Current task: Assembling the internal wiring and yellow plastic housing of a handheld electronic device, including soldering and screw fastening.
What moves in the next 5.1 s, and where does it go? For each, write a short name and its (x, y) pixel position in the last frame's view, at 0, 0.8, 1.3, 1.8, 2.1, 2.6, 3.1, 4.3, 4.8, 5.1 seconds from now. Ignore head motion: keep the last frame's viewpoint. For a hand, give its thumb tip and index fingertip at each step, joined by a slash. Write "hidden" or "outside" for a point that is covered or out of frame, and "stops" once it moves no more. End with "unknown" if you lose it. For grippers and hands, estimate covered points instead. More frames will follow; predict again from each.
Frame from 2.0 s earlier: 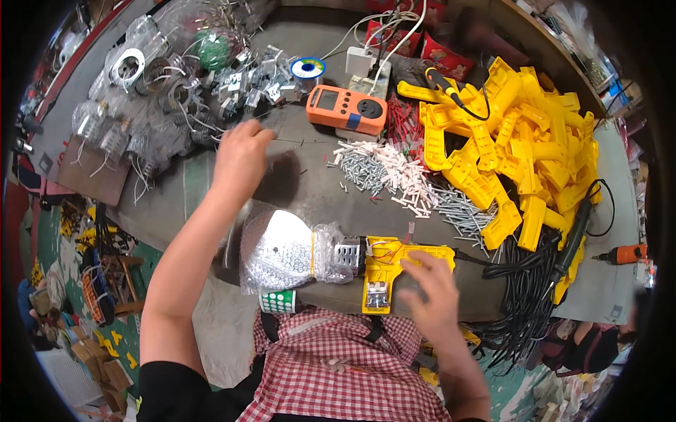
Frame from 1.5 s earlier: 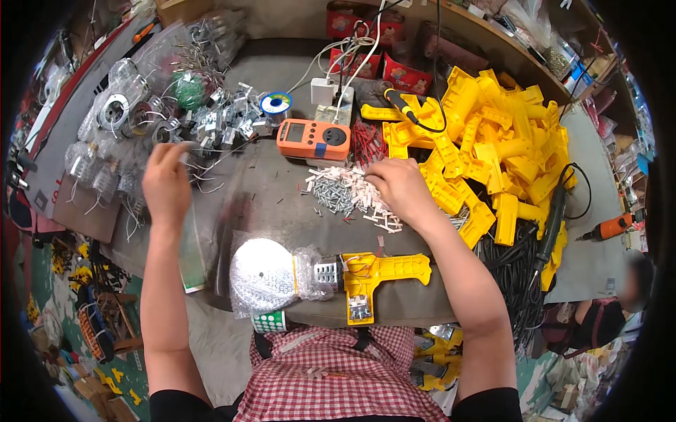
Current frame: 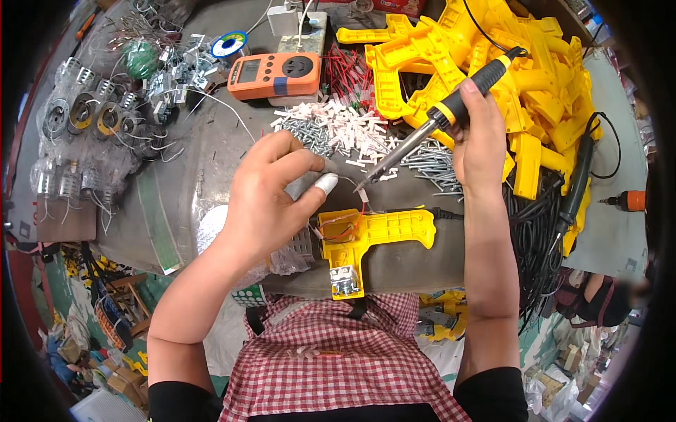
black and yellow soldering iron: (444, 114) (435, 108) (405, 121) (397, 115) (399, 115) (368, 116) (371, 113) (412, 198) (415, 206) (417, 211)
strand of solder wire: (243, 124) (243, 124) (247, 128) (250, 130) (244, 132) (227, 141) (230, 145) (253, 197) stops
left hand: (320, 185)/(318, 170) (317, 185)/(318, 171) (308, 210)/(312, 197) (306, 212)/(317, 197) (300, 209)/(309, 192) (277, 216)/(278, 203) (281, 215)/(282, 200) (308, 275)/(306, 263) (317, 271)/(314, 262) (310, 269)/(304, 258)
right hand: (468, 81)/(456, 90) (460, 77)/(446, 93) (414, 86)/(407, 99) (405, 81)/(401, 99) (406, 81)/(402, 98) (384, 78)/(381, 95) (386, 75)/(384, 93) (439, 165)/(430, 171) unknown

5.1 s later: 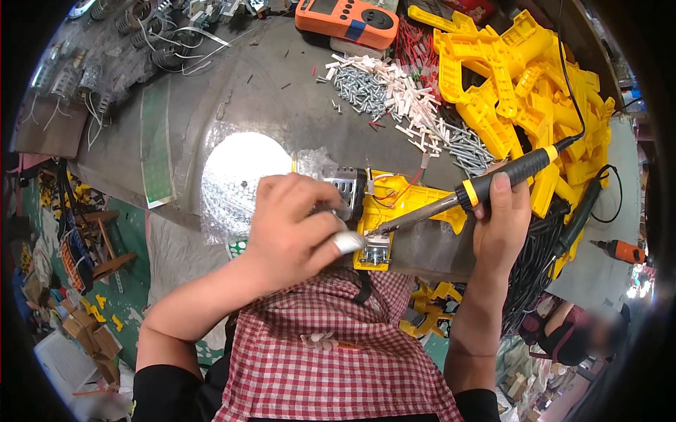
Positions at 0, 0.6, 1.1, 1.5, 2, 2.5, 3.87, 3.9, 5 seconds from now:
black and yellow soldering iron: (474, 191) (474, 195) (473, 198) (481, 209) stops
left hand: (337, 230)/(339, 215) (350, 219)/(362, 207) (355, 228)/(372, 208) (356, 233)/(369, 216) (357, 233)/(374, 219) (353, 236)/(372, 221) (350, 239)/(372, 221) (350, 239)/(372, 222) (325, 238)/(356, 215)
right hand: (497, 173)/(491, 167) (497, 183)/(493, 173) (497, 186)/(493, 174) (503, 196)/(499, 184) (503, 198)/(497, 188) (508, 200)/(501, 191) stops

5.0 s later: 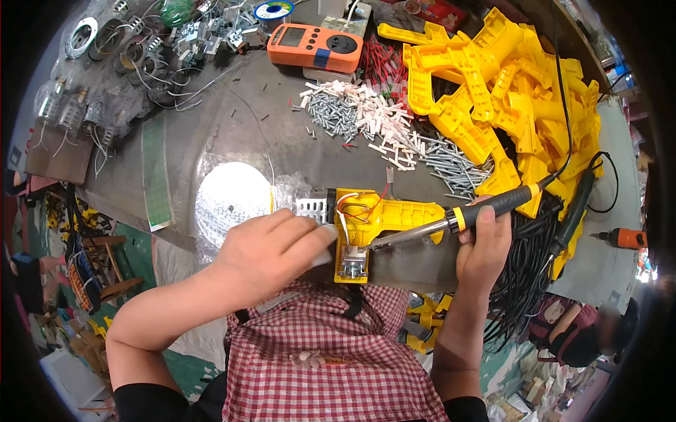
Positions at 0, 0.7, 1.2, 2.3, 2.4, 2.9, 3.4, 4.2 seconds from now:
left hand: (305, 254)/(329, 231) (316, 248)/(328, 236) (320, 248)/(328, 240) (370, 201)/(374, 167) (363, 204)/(382, 189) (360, 195)/(364, 163) (347, 215)/(365, 204) (342, 245)/(358, 227)

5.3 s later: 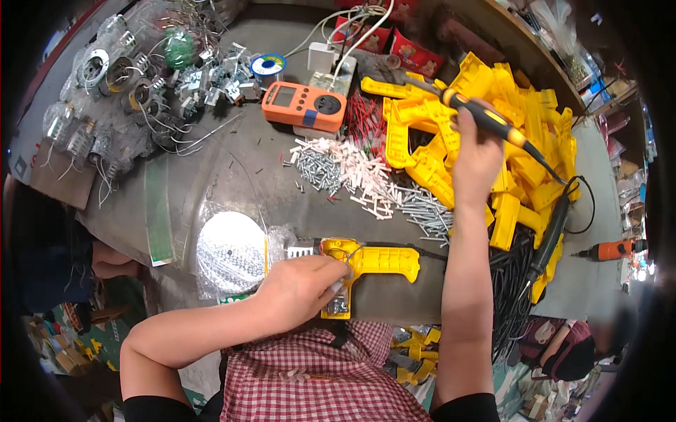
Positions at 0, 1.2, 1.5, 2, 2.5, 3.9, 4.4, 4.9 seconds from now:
black and yellow soldering iron: (472, 109) (408, 72) stops
left hand: (335, 288)/(340, 276) (331, 287)/(344, 274) (330, 285)/(342, 271) (337, 288)/(344, 273) (334, 290)/(346, 270) (316, 268)/(330, 245) (305, 266)/(329, 263) (301, 260)/(328, 263)
right hand: (463, 112)/(468, 105) (356, 242)/(353, 230) (341, 236)/(339, 230) (352, 233)/(353, 227) (344, 247)/(348, 241) (354, 251)/(355, 243) (337, 310)/(350, 287) (327, 310)/(339, 287)

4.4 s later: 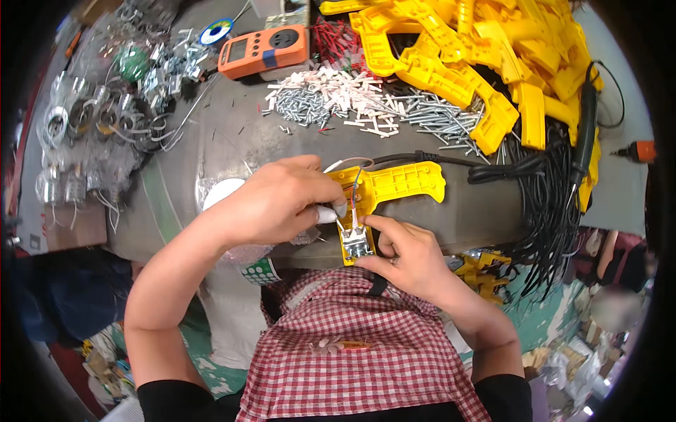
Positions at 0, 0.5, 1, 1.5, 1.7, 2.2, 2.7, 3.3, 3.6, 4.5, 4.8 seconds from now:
left hand: (312, 215)/(335, 205) (305, 210)/(337, 205) (311, 224)/(334, 209) (311, 229)/(339, 215) (310, 229)/(331, 218) (313, 235)/(329, 218) (313, 236)/(336, 229) (322, 231)/(330, 214) (332, 223)/(341, 207) (346, 239)/(354, 221) (351, 265)/(365, 242)
right hand: (362, 256)/(371, 227) (350, 258)/(360, 229) (349, 267)/(359, 225) (349, 265)/(358, 226) (349, 265)/(359, 227) (350, 265)/(361, 228) (351, 264)/(362, 227) (351, 264)/(363, 226) (351, 263)/(362, 225) (362, 260)/(375, 228) (540, 167)/(542, 150)

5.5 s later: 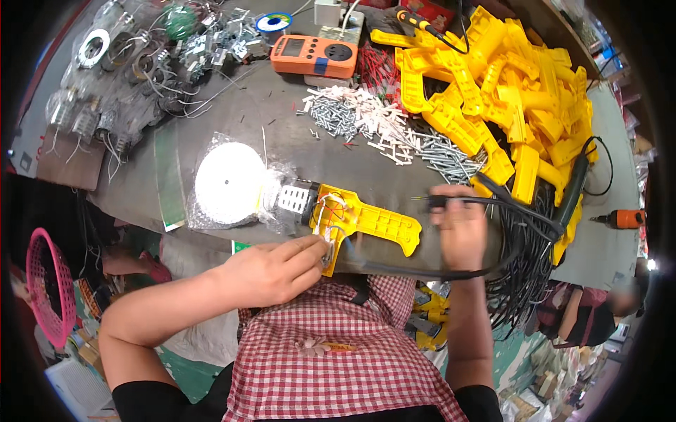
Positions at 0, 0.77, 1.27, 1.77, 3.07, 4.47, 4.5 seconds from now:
bundled black power cord: (512, 209) (402, 8) (370, 21) (357, 36) (371, 59) (477, 234) (469, 231)
left hand: (302, 275)/(313, 262) (313, 272)/(312, 262) (306, 269)/(296, 262) (307, 265)/(297, 270) (311, 276)/(322, 261) (349, 274)/(381, 232) (348, 272)/(378, 230)
right hand: (445, 203)/(442, 195) (350, 29)/(348, 27) (336, 32)/(332, 30) (342, 20)/(330, 18) (342, 41)/(336, 38) (496, 251)/(504, 228) (476, 250)/(483, 226)

